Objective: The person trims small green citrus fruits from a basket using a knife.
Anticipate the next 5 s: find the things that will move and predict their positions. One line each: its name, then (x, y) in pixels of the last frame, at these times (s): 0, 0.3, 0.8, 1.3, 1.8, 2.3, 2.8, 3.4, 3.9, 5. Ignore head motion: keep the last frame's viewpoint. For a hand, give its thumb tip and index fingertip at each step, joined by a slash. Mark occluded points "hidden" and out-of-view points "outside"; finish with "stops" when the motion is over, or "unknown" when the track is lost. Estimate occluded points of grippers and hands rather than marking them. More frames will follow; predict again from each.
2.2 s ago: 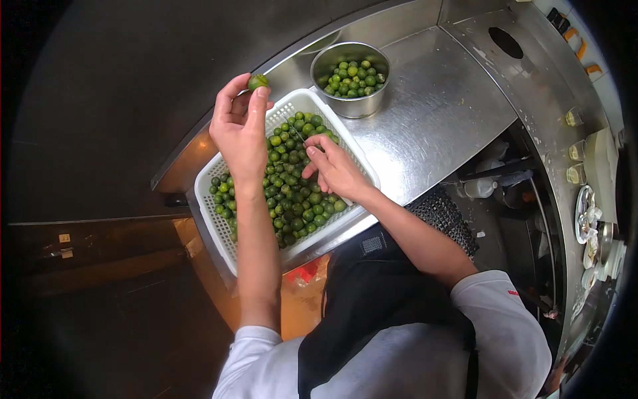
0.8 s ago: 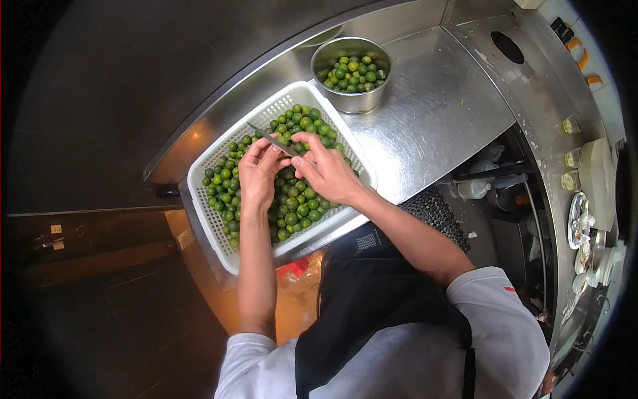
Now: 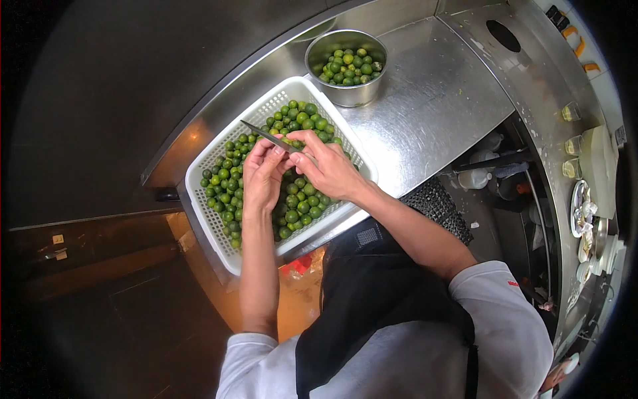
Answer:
paring knife with white handle: (293, 150) (294, 150) (294, 141) (292, 142) (294, 149) (293, 150) (314, 119) (292, 152) (294, 148) (307, 139)
small green citrus fruit: (286, 144) (286, 144) (288, 144) (288, 144) (285, 142) (286, 143) (287, 144) (273, 137) (278, 141) hidden
left hand: (278, 146)/(280, 137) (279, 148)/(279, 138) (285, 146)/(285, 136) (281, 145)/(284, 135) (280, 147)/(282, 136) (278, 146)/(281, 136) (280, 147)/(283, 133) (266, 144)/(265, 135) (271, 145)/(269, 137) (237, 112)/(233, 103)
right hand: (298, 157)/(292, 137) (298, 157)/(293, 138) (305, 147)/(298, 138) (301, 150)/(298, 137) (297, 156)/(297, 137) (295, 157)/(296, 139) (314, 130)/(318, 118) (293, 161)/(297, 127) (296, 154)/(293, 126) (310, 132)/(304, 140)

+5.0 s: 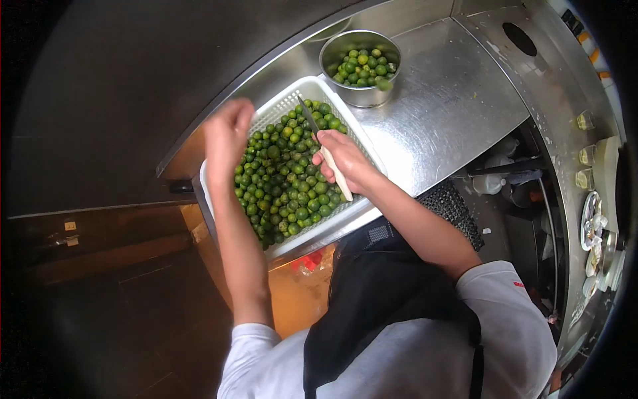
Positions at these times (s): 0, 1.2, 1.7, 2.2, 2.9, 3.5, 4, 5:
paring knife with white handle: (319, 139) (323, 130) (325, 124) (313, 132) (296, 142) (304, 128) (268, 118) (264, 131)
small green citrus fruit: hidden hidden hidden hidden (288, 136) hidden hidden (253, 123)
left hand: (250, 110)/(247, 102) (264, 142)/(268, 136) (258, 127)/(265, 123) (288, 135)/(292, 119) (284, 141)/(289, 126) (290, 138)/(293, 126) (238, 135)/(243, 131) (246, 129)/(249, 119)
right hand: (322, 132)/(316, 140) (324, 136)/(333, 137) (325, 138)/(337, 134) (326, 131)/(328, 124) (300, 152)/(298, 129) (311, 140)/(311, 123) (267, 125)/(270, 112) (269, 137)/(266, 115)

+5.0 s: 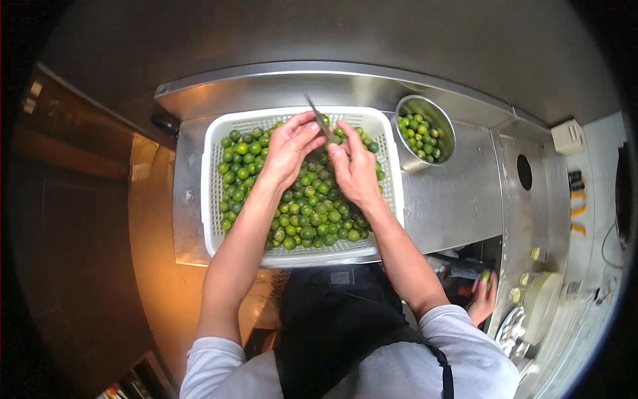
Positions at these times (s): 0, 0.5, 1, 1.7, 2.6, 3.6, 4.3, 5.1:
paring knife with white handle: (331, 139) (336, 142) (334, 146) (342, 142) (365, 139) (356, 136) (348, 201) (348, 204)
small green citrus fruit: (323, 122) (320, 120) (305, 115) (323, 125) hidden hidden hidden hidden
small green citrus fruit: hidden hidden hidden hidden hidden (325, 154) (322, 183) (317, 195)
left hand: (315, 123)/(317, 113) (313, 125)/(315, 113) (299, 120)/(299, 111) (316, 128)/(314, 117) (329, 147)/(336, 135) (323, 156)/(329, 142) (319, 192)/(310, 175) (318, 199)/(307, 185)
right hand: (334, 149)/(341, 124) (335, 150)/(342, 124) (334, 153)/(339, 130) (349, 138)/(333, 129) (371, 132)/(356, 133) (359, 135)/(350, 135) (353, 210)/(349, 182) (355, 210)/(347, 186)

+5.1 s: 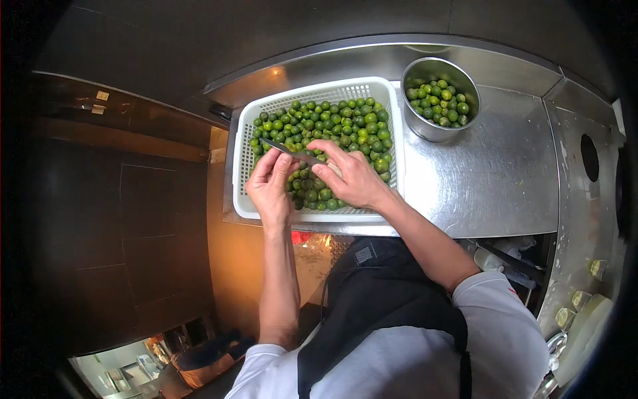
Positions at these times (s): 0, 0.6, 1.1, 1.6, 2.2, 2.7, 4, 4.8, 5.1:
paring knife with white handle: (312, 162) (322, 157) (353, 137) (360, 129) (324, 157) (327, 147) (320, 164) (316, 157) (316, 155)
left hand: (287, 157)/(283, 146) (290, 160)/(287, 148) (307, 84)/(301, 68) (324, 129)/(325, 118) (306, 152)/(306, 143) (304, 158)/(303, 145) (296, 159)/(294, 150) (301, 161)/(300, 153) (302, 159)/(300, 151)
right hand: (318, 167)/(313, 146) (325, 146)/(312, 153) (357, 128)/(347, 138) (363, 122)/(354, 127) (325, 163)/(324, 143) (330, 153)/(331, 128) (321, 172)/(324, 142) (318, 163)/(317, 136) (316, 157)/(312, 135)

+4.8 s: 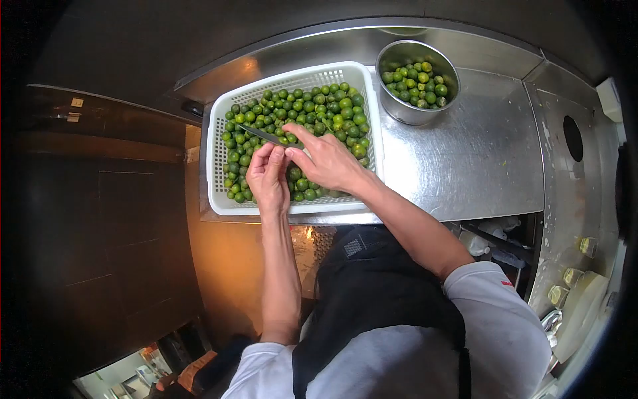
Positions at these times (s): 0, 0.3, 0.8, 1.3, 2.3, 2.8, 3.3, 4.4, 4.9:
paring knife with white handle: (289, 146) (290, 143) (316, 131) (330, 119) (290, 154) (292, 144) (290, 159) (324, 126) (302, 135)
small green citrus fruit: (281, 142) (281, 143) (269, 86) hidden hidden hidden hidden hidden hidden
small green citrus fruit: hidden hidden hidden hidden (278, 148) (275, 150) (264, 149) hidden hidden
left hand: (275, 151)/(273, 143) (275, 149)/(273, 140) (280, 89)/(256, 73) (314, 153)/(312, 138) (275, 154)/(274, 141) (271, 155)/(268, 142) (261, 156)/(260, 147) (244, 74)/(240, 56) (283, 154)/(279, 137)
right hand: (292, 151)/(289, 124) (290, 145)/(284, 123) (316, 120)/(309, 129) (333, 109)/(321, 115) (292, 162)/(288, 140) (296, 148)/(298, 119) (291, 166)/(285, 136) (325, 117)/(314, 128) (305, 132)/(304, 123)

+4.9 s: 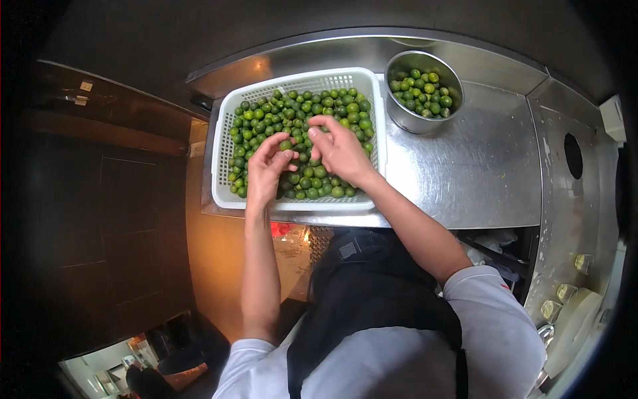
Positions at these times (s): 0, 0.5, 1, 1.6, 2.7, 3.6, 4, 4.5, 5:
paring knife with white handle: (310, 135) (297, 156) (310, 127) (295, 159) (297, 161) (296, 152) (325, 132) (336, 125) (296, 151)
small green citrus fruit: (286, 147) (285, 147) (284, 151) (284, 152) (272, 150) (286, 153) (254, 135) hidden hidden
left hand: (290, 151)/(287, 135) (281, 155)/(278, 142) (277, 156)/(279, 145) (276, 155)/(277, 144) (267, 157)/(264, 144) (279, 159)/(276, 147) (257, 139)/(243, 130) (303, 161)/(302, 149) (290, 155)/(284, 141)
right hand: (313, 131)/(312, 123) (297, 165)/(296, 141) (310, 138)/(311, 119) (295, 167)/(289, 145) (295, 167)/(292, 143) (299, 150)/(290, 149) (325, 124)/(317, 133) (338, 116)/(328, 124) (298, 159)/(296, 138)

